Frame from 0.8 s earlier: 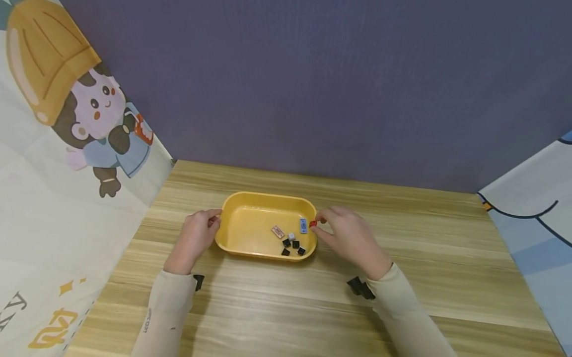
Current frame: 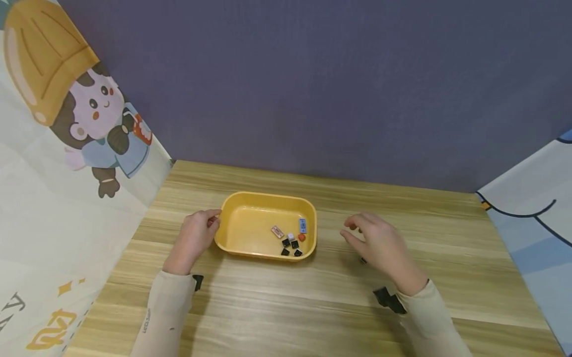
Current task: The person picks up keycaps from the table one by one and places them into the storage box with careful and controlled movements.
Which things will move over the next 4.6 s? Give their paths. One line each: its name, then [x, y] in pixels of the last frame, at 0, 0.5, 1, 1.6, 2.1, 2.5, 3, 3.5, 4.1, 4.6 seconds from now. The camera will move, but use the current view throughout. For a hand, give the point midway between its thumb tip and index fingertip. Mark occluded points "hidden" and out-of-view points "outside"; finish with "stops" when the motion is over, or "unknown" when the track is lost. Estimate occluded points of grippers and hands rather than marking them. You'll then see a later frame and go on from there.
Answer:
dark blue keycap: [363, 261] [363, 261] [365, 259] [366, 258] [361, 254] [337, 234] [311, 222] [301, 244] stops
right hand: [346, 232] [369, 254] [372, 266] [372, 267] [368, 260] [342, 241] [316, 229] [315, 227] [354, 223] [371, 236]

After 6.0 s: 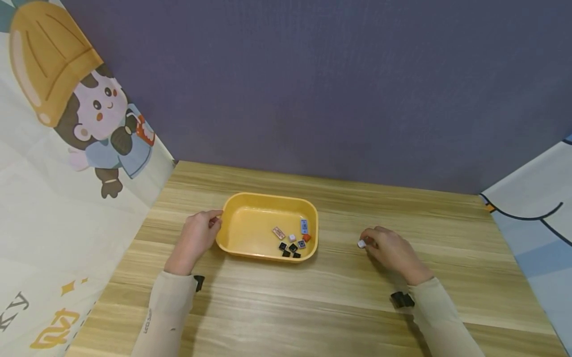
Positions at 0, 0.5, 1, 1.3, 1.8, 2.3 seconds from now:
white keycap: [361, 244] [358, 236] [334, 216] [311, 209] [294, 224] [294, 224]
right hand: [367, 246] [364, 238] [339, 218] [315, 209] [305, 204] [311, 205]

